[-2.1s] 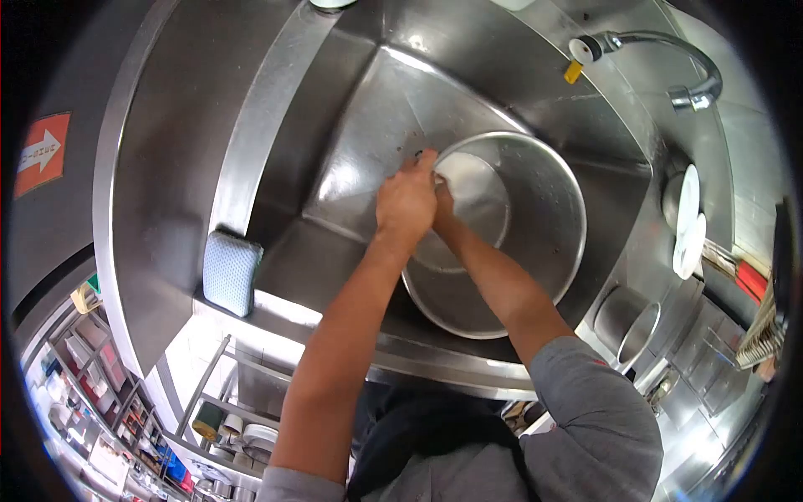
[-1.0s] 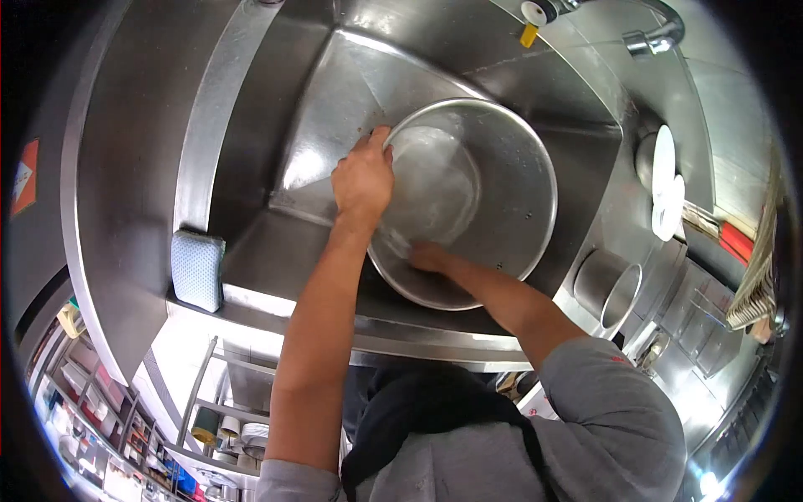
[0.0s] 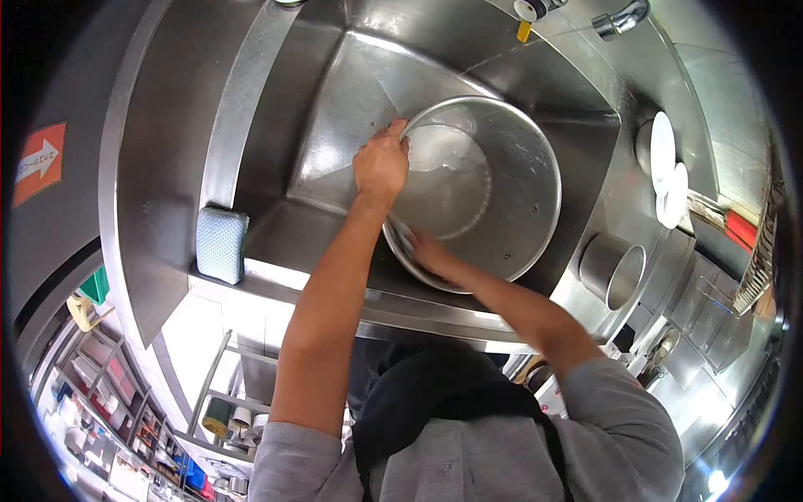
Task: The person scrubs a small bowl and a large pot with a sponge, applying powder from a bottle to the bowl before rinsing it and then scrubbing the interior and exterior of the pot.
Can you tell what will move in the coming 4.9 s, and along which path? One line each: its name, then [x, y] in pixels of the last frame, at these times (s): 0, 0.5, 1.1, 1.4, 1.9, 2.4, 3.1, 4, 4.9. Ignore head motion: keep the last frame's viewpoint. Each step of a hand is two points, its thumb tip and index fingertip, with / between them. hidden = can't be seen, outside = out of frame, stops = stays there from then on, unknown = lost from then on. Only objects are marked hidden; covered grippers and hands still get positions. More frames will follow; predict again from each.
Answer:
large steel stockpot: [470, 193] [463, 190] [473, 194] [474, 193] [470, 189] [466, 180] [462, 176] [466, 186] [456, 177]
light blue scrub sponge: [404, 235] [536, 161] [515, 241] [430, 275] [498, 268] [507, 148] [430, 143] [428, 239] [490, 246]
left hand: [406, 141]/[401, 126] [422, 114]/[431, 93] [392, 160]/[387, 144] [391, 159]/[386, 143] [388, 145]/[385, 126] [383, 139]/[383, 120] [386, 142]/[383, 123] [393, 144]/[395, 126] [414, 92]/[426, 79]
right hand: [407, 234]/[405, 219] [527, 210]/[522, 194] [509, 265]/[507, 246] [436, 291]/[425, 266] [511, 286]/[488, 270] [498, 175]/[495, 160] [431, 151]/[430, 136] [431, 245]/[432, 233] [496, 264]/[488, 249]

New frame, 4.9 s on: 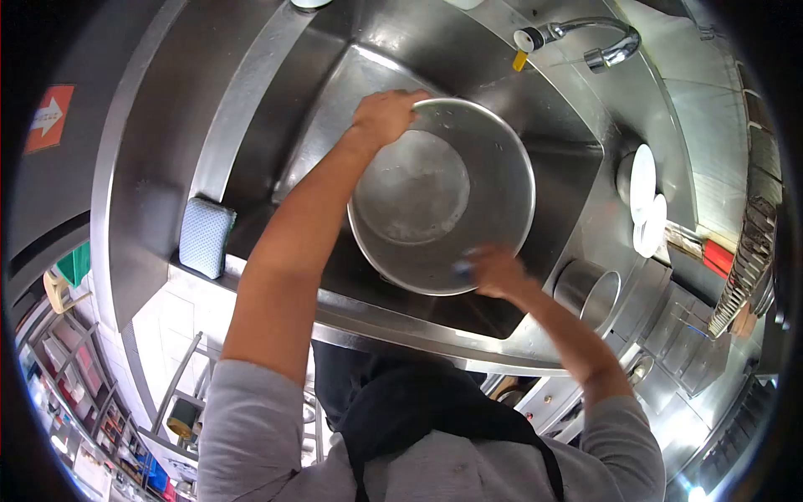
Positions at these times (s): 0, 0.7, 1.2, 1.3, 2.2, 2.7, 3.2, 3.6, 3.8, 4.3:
large steel stockpot: [440, 196] [450, 205] [441, 206] [443, 202] [446, 202] [449, 203] [451, 197] [423, 194] [413, 187] [413, 187]
light blue scrub sponge: [467, 266] [482, 210] [485, 231] [479, 159] [509, 181] [491, 255] [419, 255] [355, 237] [474, 251] [501, 221]
left hand: [409, 110]/[421, 99] [367, 181]/[362, 161] [375, 150]/[379, 134] [380, 144]/[386, 127] [389, 148]/[394, 127] [388, 145]/[394, 126] [391, 136]/[399, 116] [378, 122]/[377, 100] [333, 134]/[332, 115] [335, 133]/[333, 115]
right hand: [472, 284]/[465, 269] [465, 236]/[466, 208] [490, 252]/[486, 237] [477, 181]/[472, 170] [504, 214]/[502, 198] [504, 250]/[500, 237] [418, 252]/[416, 246] [359, 249]/[353, 225] [480, 272]/[467, 250] [499, 238]/[510, 206]

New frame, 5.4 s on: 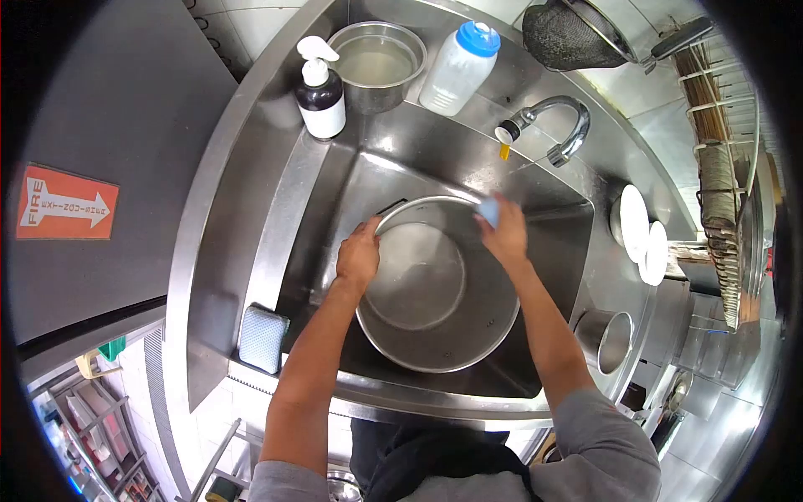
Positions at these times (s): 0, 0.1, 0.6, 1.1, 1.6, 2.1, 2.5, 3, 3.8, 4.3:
large steel stockpot: [438, 284] [435, 285] [443, 283] [430, 270] [437, 245] [455, 271] [454, 284] [455, 275] stops
light blue scrub sponge: [489, 212] [421, 193] [502, 222] [505, 224] [361, 205] [528, 259] [455, 239] [386, 276] [434, 252] [439, 240]
left hand: [376, 237]/[377, 220] [381, 228]/[382, 209] [369, 298]/[359, 284] [355, 265]/[343, 247] [358, 239]/[348, 228] [382, 279]/[374, 262] [380, 279]/[372, 265] [379, 271]/[371, 256] [384, 274]/[377, 262] [384, 273]/[381, 262]
right hand: [480, 218]/[496, 194] [414, 206]/[416, 175] [496, 231]/[510, 220] [494, 231]/[508, 224] [368, 195]/[361, 192] [523, 270]/[541, 258] [440, 227]/[446, 224] [379, 268]/[380, 269] [435, 268]/[436, 249] [441, 257]/[439, 238]

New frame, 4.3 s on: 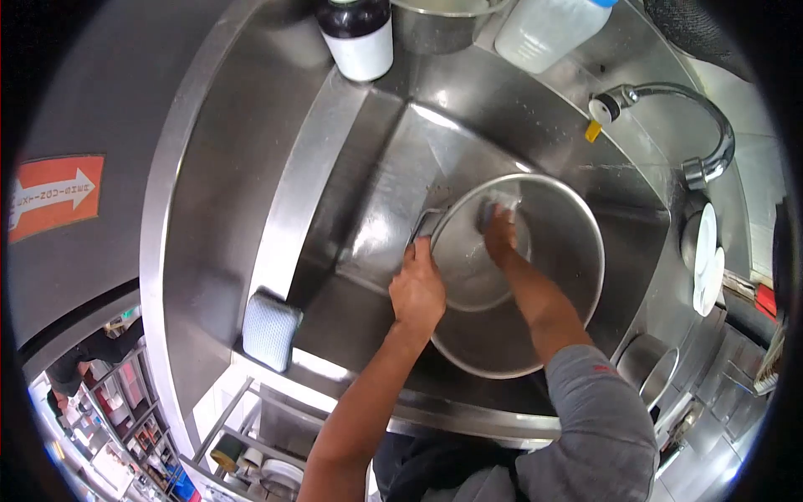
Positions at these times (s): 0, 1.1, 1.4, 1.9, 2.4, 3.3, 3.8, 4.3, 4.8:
large steel stockpot: [513, 275] [512, 274] [515, 279] [514, 278] [510, 293] [521, 281] [536, 288] [494, 285] [519, 274]
light blue scrub sponge: [492, 216] [524, 246] [482, 253] [484, 215] [475, 230] [446, 274] [476, 329] [505, 351] [524, 321]
left hand: [427, 260]/[425, 245] [428, 260]/[425, 244] [434, 265]/[431, 250] [435, 260]/[433, 245] [436, 259]/[434, 247] [424, 226]/[431, 219] [432, 244]/[434, 235] [540, 325]/[516, 285] [517, 337]/[516, 293]
right hand: [491, 236]/[492, 213] [518, 245]/[524, 234] [483, 257]/[484, 244] [481, 208]/[481, 202] [450, 226]/[449, 222] [432, 278]/[458, 267] [462, 346]/[488, 313] [499, 356]/[511, 335] [550, 290]/[537, 285]

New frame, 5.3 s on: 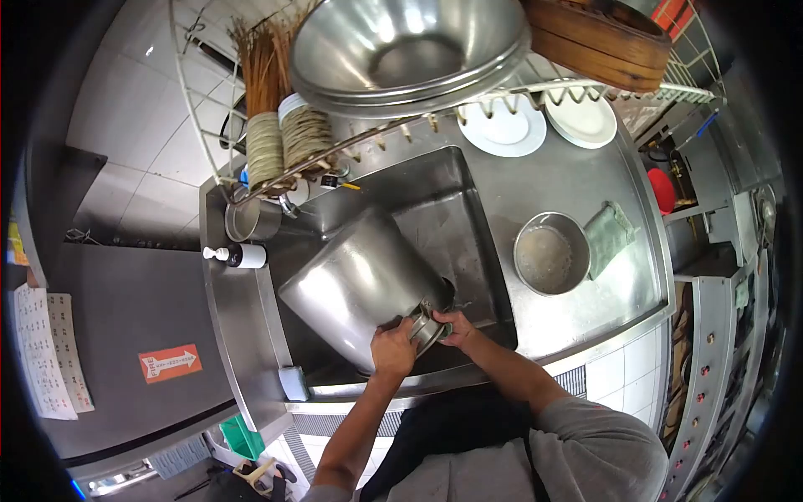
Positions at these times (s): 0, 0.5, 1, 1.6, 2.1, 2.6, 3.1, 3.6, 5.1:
large steel stockpot: [365, 291] [359, 291] [372, 284] [355, 274] [351, 276] [349, 280] [354, 279] [353, 278] [398, 266]
light blue scrub sponge: [443, 328] [433, 323] [407, 331] [544, 243] [543, 259] stops
left hand: [419, 338]/[410, 328] [401, 331]/[391, 318] [361, 315]/[349, 306] [336, 310]/[328, 300] [316, 307]/[312, 300] [318, 309]/[317, 303] [323, 306]/[328, 299] [322, 307]/[326, 299] [416, 289]/[424, 285]
right hand: [433, 312]/[424, 311] [421, 306]/[411, 304] [393, 312]/[392, 320] [543, 256]/[541, 226] [424, 275]/[422, 271] [437, 270]/[436, 264] [459, 286]/[455, 277] [458, 292]/[459, 287] [627, 314]/[624, 294]

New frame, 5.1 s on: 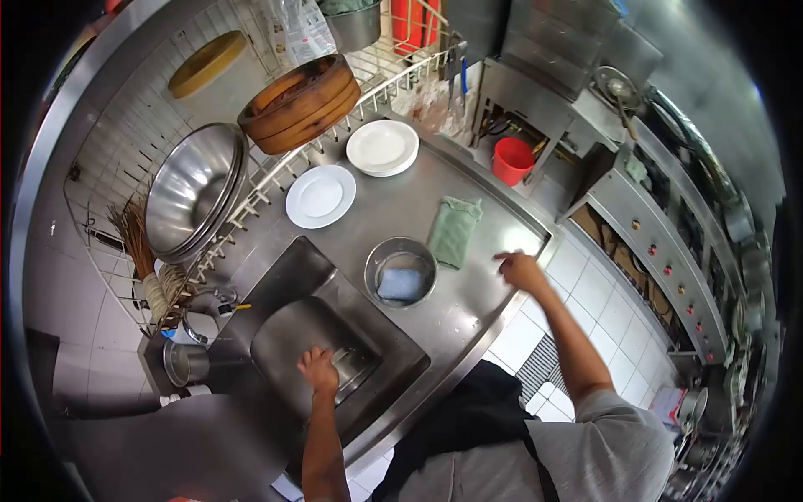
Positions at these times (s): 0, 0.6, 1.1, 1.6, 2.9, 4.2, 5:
light blue scrub sponge: [400, 284] [400, 284] [405, 278] [405, 271] [292, 368] [272, 432] [256, 427]
small steel bowl: [400, 272] [400, 272] [400, 272] [390, 276] [260, 346] [259, 428] [261, 426]
left hand: [327, 359]/[332, 354] [357, 329]/[353, 313] [406, 287]/[410, 265] [398, 278]/[397, 263] [300, 365]/[288, 369] [267, 430]/[253, 437] [266, 442]/[263, 444]
right hand: [507, 270]/[495, 258] [440, 192]/[435, 185] [460, 124]/[458, 121] [415, 264]/[400, 245] [299, 344]/[263, 352] [254, 420]/[227, 413] [187, 334]/[188, 307]

